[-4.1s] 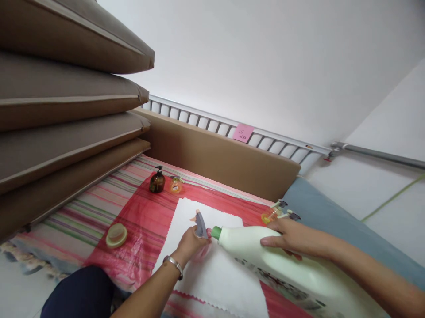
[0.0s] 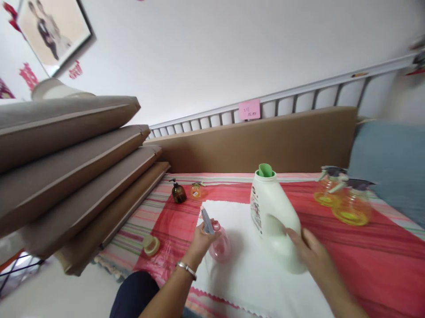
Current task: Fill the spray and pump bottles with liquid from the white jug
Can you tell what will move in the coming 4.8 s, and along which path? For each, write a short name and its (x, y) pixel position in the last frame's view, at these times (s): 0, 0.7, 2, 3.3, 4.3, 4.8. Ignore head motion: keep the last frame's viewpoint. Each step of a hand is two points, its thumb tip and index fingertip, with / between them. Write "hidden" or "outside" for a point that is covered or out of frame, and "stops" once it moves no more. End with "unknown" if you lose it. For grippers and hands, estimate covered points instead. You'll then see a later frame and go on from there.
pink spray bottle: (218, 244) (217, 228) (236, 260) (243, 255) (242, 255) (243, 260)
grey and pink spray head: (207, 222) (190, 202) (182, 181) (220, 212) (223, 211) (222, 209)
left hand: (223, 232)/(218, 223) (210, 211)/(204, 206) (210, 188)/(207, 178) (233, 220)/(233, 212) (237, 220)/(237, 216) (235, 221)/(237, 219)
right hand: (289, 227)/(290, 230) (248, 250)/(242, 245) (252, 256)/(241, 242) (260, 249)/(243, 243) (262, 248)/(240, 242) (262, 265)/(238, 252)

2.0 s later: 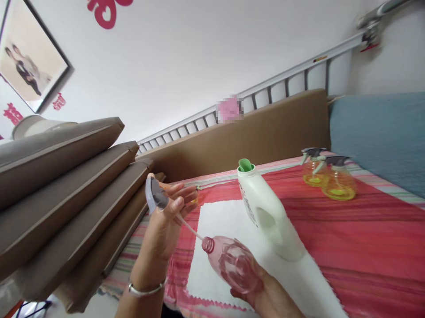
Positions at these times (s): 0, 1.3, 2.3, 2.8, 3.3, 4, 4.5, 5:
pink spray bottle: (232, 262) (238, 255) (237, 255) (235, 261) stops
grey and pink spray head: (156, 194) (203, 217) (207, 215) (204, 214) (193, 219) stops
left hand: (183, 197)/(183, 186) (215, 223)/(218, 214) (220, 222)/(223, 217) (217, 223)/(221, 221) (204, 226)/(211, 223) (206, 226)/(210, 222) (208, 225)/(212, 222) (209, 226)/(213, 225)
right hand: (246, 255)/(237, 242) (253, 246)/(237, 242) (254, 244)/(235, 242) (252, 262)/(231, 253) (253, 250)/(224, 254) (255, 269)/(237, 236) (258, 273)/(234, 244) (250, 268)/(229, 265)

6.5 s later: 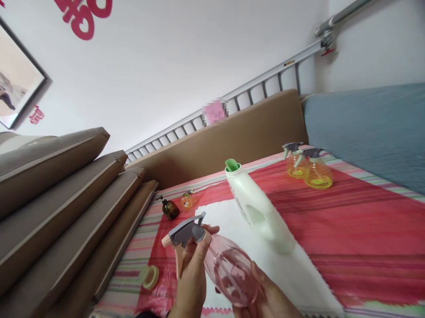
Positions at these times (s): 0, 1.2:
pink spray bottle: (231, 269) (187, 301)
grey and pink spray head: (186, 231) (182, 267)
left hand: (206, 235)/(205, 229) (188, 275)/(190, 266)

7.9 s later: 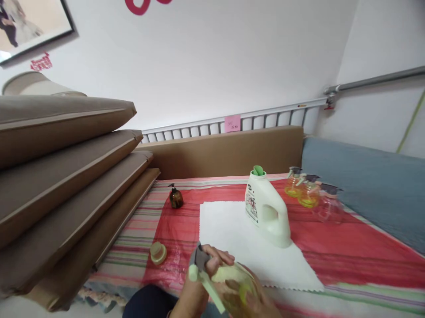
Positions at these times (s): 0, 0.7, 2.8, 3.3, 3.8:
yellow-green spray bottle: (236, 288) (234, 288) (239, 264) (239, 253) (239, 252)
grey and green spray head: (200, 262) (187, 254) (221, 256) (233, 249) (229, 248)
left hand: (218, 255)/(219, 261) (205, 242)/(207, 257) (238, 251)/(230, 240) (238, 243)/(235, 235) (239, 248)/(234, 235)

